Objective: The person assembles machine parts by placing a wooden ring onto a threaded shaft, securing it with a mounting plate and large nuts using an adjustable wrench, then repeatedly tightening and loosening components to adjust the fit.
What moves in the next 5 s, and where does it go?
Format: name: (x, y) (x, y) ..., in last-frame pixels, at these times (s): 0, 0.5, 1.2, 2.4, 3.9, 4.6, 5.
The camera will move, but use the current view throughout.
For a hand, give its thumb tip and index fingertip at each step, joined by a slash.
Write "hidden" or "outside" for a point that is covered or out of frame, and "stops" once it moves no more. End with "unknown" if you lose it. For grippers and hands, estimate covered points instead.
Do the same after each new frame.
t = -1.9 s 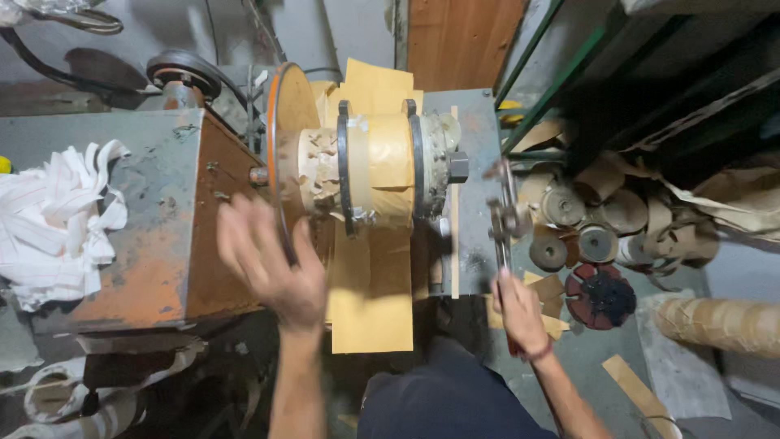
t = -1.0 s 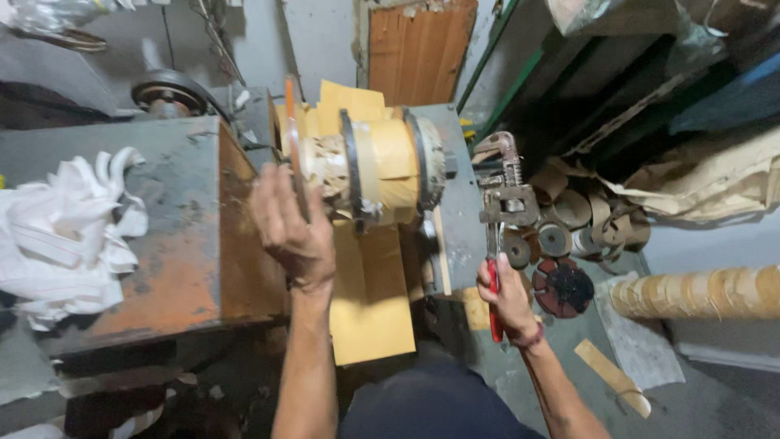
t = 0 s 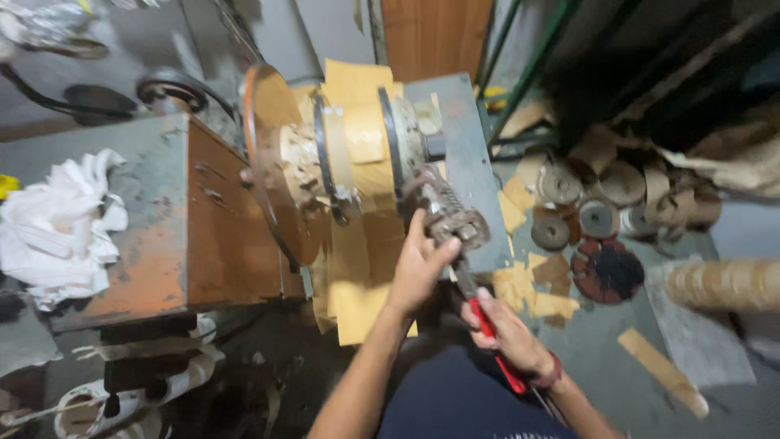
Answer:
red-handled pipe wrench: (463, 268) (454, 199) (462, 236) (465, 260) (458, 194) (469, 133) (468, 119)
large orange-brown faceplate wheel: (278, 165) (278, 165) (278, 165) (278, 165) (288, 138) (285, 154) (285, 149)
left hand: (456, 241)/(434, 201) (303, 216)/(250, 202) (359, 236)/(314, 215) (416, 271)/(399, 236) (273, 92)/(255, 77) (267, 99)/(252, 88) (266, 93)/(250, 88)
right hand: (481, 292)/(480, 328) (467, 218)/(461, 248) (479, 262)/(479, 292) (475, 297)/(476, 329) (436, 228)/(451, 238) (469, 149)/(486, 141) (445, 153)/(439, 140)

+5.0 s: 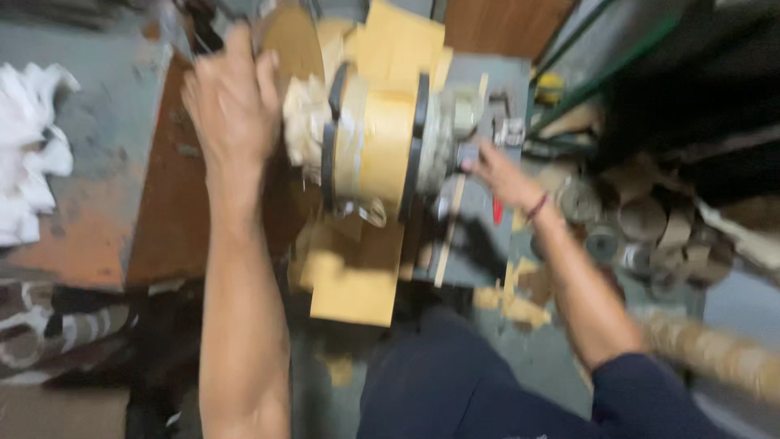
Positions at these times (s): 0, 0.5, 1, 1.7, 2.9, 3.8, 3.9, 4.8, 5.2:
large hex nut: (467, 159) (459, 158) (450, 158) (469, 154) (480, 149) (480, 185) (484, 194) (482, 144) (479, 153)
thin metal washer: hidden hidden hidden hidden (449, 151) (468, 141) (482, 139) (459, 140) (485, 139)
large orange-brown faceplate wheel: (286, 116) hidden hidden (343, 155) stops

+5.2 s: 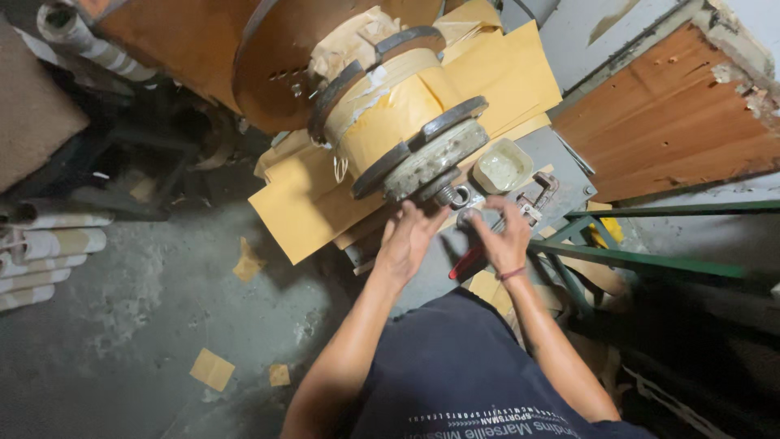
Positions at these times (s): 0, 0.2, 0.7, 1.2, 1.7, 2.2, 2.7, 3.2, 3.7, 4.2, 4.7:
large hex nut: (468, 219) (468, 219) hidden hidden hidden hidden hidden hidden hidden hidden (496, 247)
thick dark metal spacer ring: (439, 184) (426, 183) (442, 268) (417, 248) hidden hidden hidden hidden hidden hidden hidden
thick grey spacer disc: (435, 161) (435, 161) (435, 161) (435, 161) (452, 212) (434, 236) (418, 247) (418, 247) hidden hidden hidden
red slotted metal plate: (417, 146) (417, 146) (417, 146) (417, 146) (417, 146) (417, 146) (413, 159) (453, 246) (430, 245) (429, 246) (431, 236)
left hand: (407, 204)/(423, 198) (416, 199)/(436, 189) (448, 292)/(444, 251) (392, 230)/(389, 220) (395, 229)/(414, 212) (410, 243)/(396, 218) (363, 209)/(375, 191) (397, 242)/(395, 229) (383, 238)/(377, 221) (381, 233)/(380, 219) (434, 245)/(428, 215)
right hand: (471, 218)/(485, 208) (482, 190)/(493, 186) (502, 245)/(511, 247) (480, 209)/(488, 200) (528, 179)/(492, 164) (471, 232)/(480, 226) (485, 116)/(471, 101) (533, 224)/(510, 221) (475, 211)/(467, 193) (492, 220)/(487, 210) (506, 248)/(510, 238)

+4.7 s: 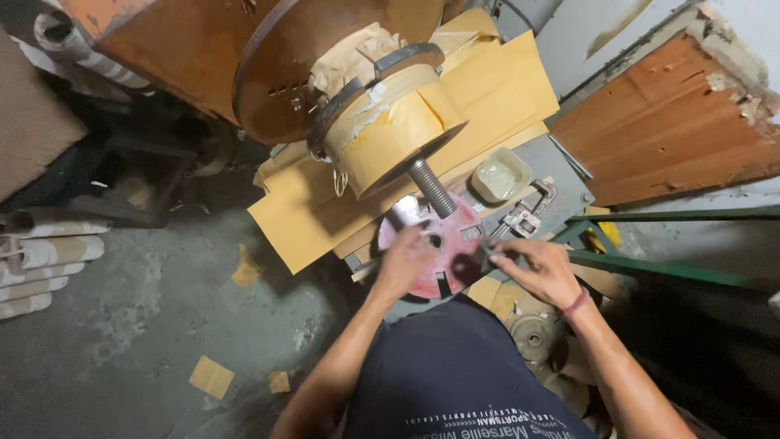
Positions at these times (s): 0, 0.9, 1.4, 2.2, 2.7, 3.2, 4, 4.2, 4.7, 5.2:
large hex nut: (487, 254) (445, 220) (451, 215) (430, 212) stops
yellow paper-wrapped ring: (395, 132) (395, 132) (395, 132) (395, 132) (395, 157) (380, 161) (405, 150) (408, 144) (407, 147) (411, 156)
dark slotted metal plate: (367, 83) (367, 83) (367, 83) (367, 83) (376, 108) (359, 99) (356, 90) stops
left hand: (427, 252)/(421, 223) (427, 220)/(433, 209) (452, 218)/(443, 189) (321, 226)/(326, 211) (309, 145)/(307, 156) (290, 134)/(276, 132) (395, 215)/(327, 136) (401, 209)/(339, 136) (404, 211)/(345, 142) (412, 231)/(355, 164)
right hand: (498, 255)/(502, 244) (437, 232)/(464, 211) (478, 205)/(459, 211) (491, 133)/(492, 134) outside/(432, 23) (426, 14)/(420, 40) (493, 118)/(439, 108) (493, 112)/(441, 109) (491, 121)/(467, 107) (490, 131)/(459, 125)

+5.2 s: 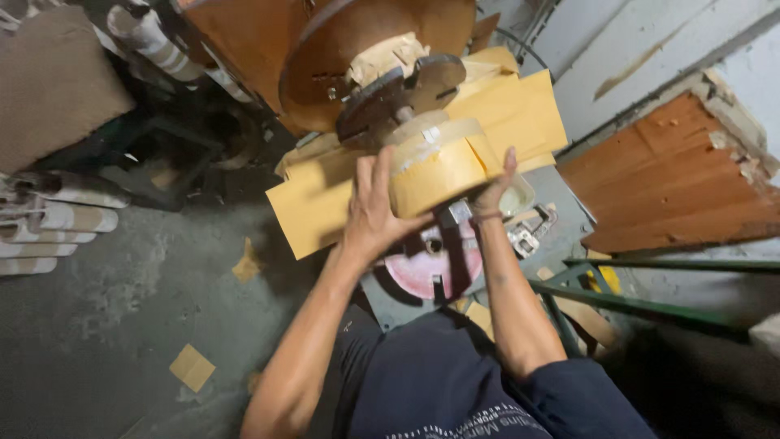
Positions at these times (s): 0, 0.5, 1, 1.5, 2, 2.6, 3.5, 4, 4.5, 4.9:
yellow paper-wrapped ring: (441, 166) (528, 329) (449, 262) (439, 258) stops
beige cylindrical core: (437, 174) (437, 174) (437, 174) (437, 174) (427, 127) (421, 142) stops
left hand: (437, 231)/(397, 161) (516, 375)/(526, 299) (447, 314)/(446, 298) (448, 294)/(453, 258) (411, 169)/(422, 172) (421, 294)/(432, 290) (393, 319)/(404, 316) (416, 258)/(420, 254) (459, 247)/(452, 194) (443, 239)/(460, 193)
right hand: (512, 157)/(484, 149) (504, 295)/(481, 292) (574, 284)/(559, 286) (517, 242)/(515, 244) (524, 176)/(515, 182) (559, 281)/(557, 286) (507, 270)/(512, 273) (494, 287)/(512, 281) (474, 225)/(475, 212) (455, 233)/(469, 208)

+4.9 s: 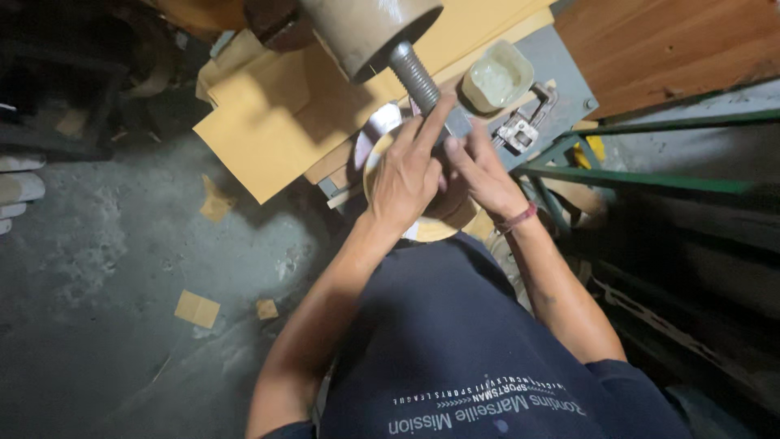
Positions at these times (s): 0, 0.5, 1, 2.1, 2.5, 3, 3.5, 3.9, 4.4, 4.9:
large hex nut: (455, 124) (452, 148) (356, 153) (318, 131) (318, 131) (318, 131) (318, 131) (318, 131) (318, 131) hidden
yellow paper-wrapped ring: (424, 183) (424, 183) (424, 183) (442, 189) (434, 182) (438, 162) (434, 164) (414, 169) (426, 161) (434, 163)
left hand: (429, 160)/(445, 93) (433, 171)/(452, 115) (355, 174)/(349, 152) (386, 181)/(378, 162) (385, 228)/(386, 215) (380, 247)/(394, 221) (389, 245)/(399, 226) (382, 250)/(399, 225) (389, 246)/(398, 227) (405, 254)/(404, 219)
right hand: (444, 148)/(458, 110) (438, 165)/(465, 129) (510, 182)/(523, 169) (493, 188)/(498, 180) (490, 178)/(502, 178) (445, 214)/(455, 204) (411, 184)/(423, 173) (400, 189)/(412, 180) (473, 188)/(492, 190) (458, 202)/(476, 202)

